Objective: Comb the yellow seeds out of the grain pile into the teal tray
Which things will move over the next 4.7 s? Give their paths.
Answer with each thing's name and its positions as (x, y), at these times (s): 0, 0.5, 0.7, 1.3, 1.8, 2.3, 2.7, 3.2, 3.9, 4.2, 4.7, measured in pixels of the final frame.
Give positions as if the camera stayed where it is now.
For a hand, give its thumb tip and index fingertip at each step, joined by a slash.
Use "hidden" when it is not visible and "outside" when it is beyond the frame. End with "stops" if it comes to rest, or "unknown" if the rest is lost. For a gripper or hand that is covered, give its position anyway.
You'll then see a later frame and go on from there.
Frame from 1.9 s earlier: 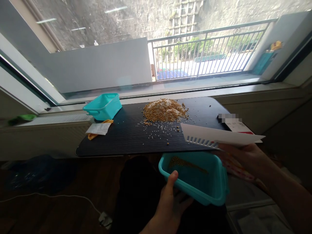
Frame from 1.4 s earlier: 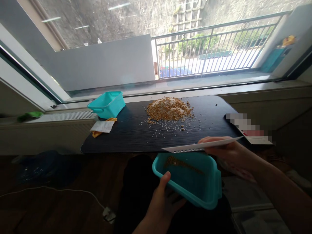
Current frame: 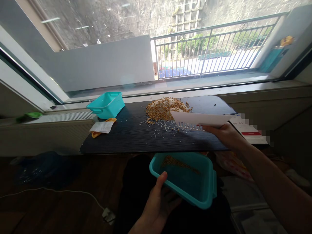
teal plastic tray: (183, 177) (183, 178) (184, 179) (183, 178) (183, 179) (183, 178) (179, 178) (175, 178) (171, 177) stops
white slotted plastic comb: (199, 121) (188, 121) (186, 122) (192, 125) (190, 128) (195, 131) (193, 142) (178, 102) (159, 109) (162, 104) (157, 109)
left hand: (164, 171)/(172, 173) (164, 171)/(172, 174) (164, 171)/(172, 174) (164, 171)/(172, 174) (163, 171)/(171, 173) (163, 171)/(171, 173) (160, 171)/(167, 173) (154, 170)/(164, 174) (151, 171)/(159, 173) (150, 171)/(158, 172) (148, 171)/(158, 172)
right hand: (202, 126)/(200, 123) (193, 125)/(191, 122) (191, 125)/(189, 123) (196, 131)/(194, 127) (195, 132)/(192, 129) (199, 136)/(196, 132) (200, 147)/(197, 142) (180, 108)/(182, 105) (163, 113)/(165, 110) (166, 106)/(167, 105) (163, 112)/(165, 112)

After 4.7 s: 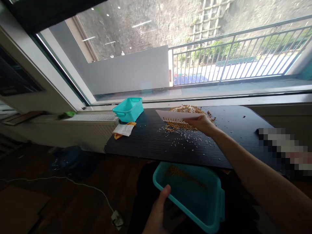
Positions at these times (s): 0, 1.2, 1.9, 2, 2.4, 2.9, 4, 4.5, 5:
teal plastic tray: (189, 194) (186, 193) (150, 179) (149, 178) (148, 175) (161, 179) (177, 193) (177, 193) (172, 190)
white slotted plastic comb: (177, 117) (178, 121) (162, 122) (161, 122) (152, 125) (142, 140) (189, 121) (189, 123) (185, 125)
left hand: (166, 182)/(175, 185) (165, 183)/(173, 184) (137, 178)/(143, 179) (136, 177)/(142, 178) (134, 173)/(142, 174) (142, 172)/(152, 177) (154, 182)/(164, 185) (155, 182)/(165, 186) (151, 180)/(161, 184)
right hand: (184, 120)/(186, 120) (186, 125)/(190, 125) (171, 125)/(171, 125) (168, 126)/(169, 125) (159, 129)/(162, 130) (152, 140)/(151, 138) (195, 126)/(198, 128) (195, 128)/(200, 132) (192, 132)/(193, 133)

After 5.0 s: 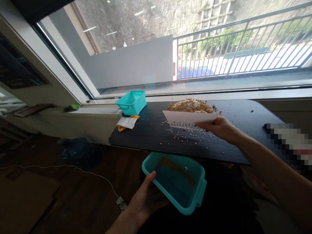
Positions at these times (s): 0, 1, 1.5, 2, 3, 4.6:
teal plastic tray: (175, 181) (166, 171) (143, 167) (152, 175) (169, 180) (187, 184)
white slotted plastic comb: (190, 119) (199, 140) (152, 134) hidden (189, 146) (209, 136)
left hand: (154, 170)/(164, 175) (151, 166)/(157, 169) (129, 165)/(137, 168) (134, 173)/(144, 176) (150, 173)/(158, 177) (165, 174)/(174, 179)
right hand: (196, 125)/(197, 127) (207, 153)/(203, 149) (159, 136)/(160, 139) unknown

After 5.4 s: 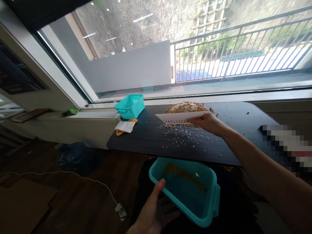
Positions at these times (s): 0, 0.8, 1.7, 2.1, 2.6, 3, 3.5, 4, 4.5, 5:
teal plastic tray: (185, 189) (181, 188) (181, 187) (181, 187) (177, 186) (181, 186) (181, 188) (181, 187) (181, 188) (164, 179)
white slotted plastic comb: (180, 118) (179, 118) (187, 126) (185, 130) (180, 150) (199, 134) (185, 117) (187, 117) (188, 118) (163, 123)
left hand: (162, 178)/(173, 183) (160, 178)/(170, 181) (160, 177)/(170, 181) (160, 178)/(171, 182) (158, 176)/(168, 182) (160, 177)/(171, 181) (159, 177)/(170, 181) (159, 177)/(170, 181) (160, 177)/(171, 181) (146, 172)/(156, 177)
right hand: (188, 121)/(190, 122) (186, 121)/(187, 122) (196, 130)/(196, 129) (195, 134)/(193, 133) (191, 153)/(187, 152) (206, 140)/(204, 139) (192, 120)/(193, 121) (192, 121)/(194, 122) (195, 123)/(197, 124) (171, 125)/(172, 125)

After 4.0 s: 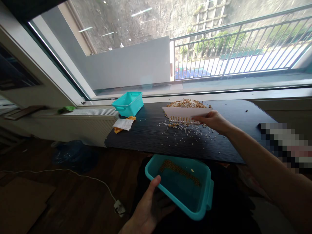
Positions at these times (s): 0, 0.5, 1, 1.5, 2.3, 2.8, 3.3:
teal plastic tray: (179, 185) (179, 185) (163, 176) (165, 176) (168, 177) (191, 189) (184, 187)
white slotted plastic comb: (186, 114) (187, 116) (162, 120) (169, 125) (178, 135) (213, 145) (199, 124)
left hand: (158, 175)/(168, 179) (159, 175)/(169, 178) (145, 170)/(155, 175) (146, 170)/(157, 175) (150, 170)/(159, 176) (167, 178)/(177, 182) (162, 176)/(173, 182)
right hand: (191, 118)/(193, 120) (194, 121)/(196, 122) (170, 123)/(171, 123) (178, 128)/(177, 127) (189, 140)/(187, 140) (223, 151)/(221, 151) (204, 129)/(206, 130)

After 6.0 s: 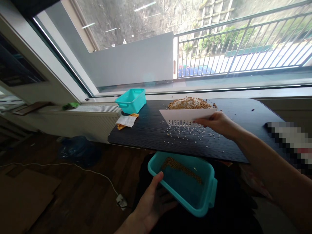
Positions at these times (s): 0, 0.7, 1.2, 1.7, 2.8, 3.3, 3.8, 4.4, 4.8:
teal plastic tray: (183, 182) (168, 174) (151, 168) (129, 166) hidden (216, 189) (222, 192) (236, 196) (235, 195)
white slotted plastic comb: (186, 117) (168, 134) (148, 132) (137, 139) (245, 117) (242, 118) (241, 119) (240, 123) (273, 136)
left hand: (161, 171)/(171, 176) (150, 168)/(159, 173) (136, 165)/(145, 169) (117, 169)/(125, 171) unknown
right hand: (194, 121)/(200, 124) (180, 137)/(179, 137) (161, 133)/(159, 135) (151, 140)/(148, 141) (252, 119)/(251, 121) (251, 122)/(249, 125) (248, 123)/(246, 125) (252, 129)/(248, 130) (286, 147)/(287, 149)

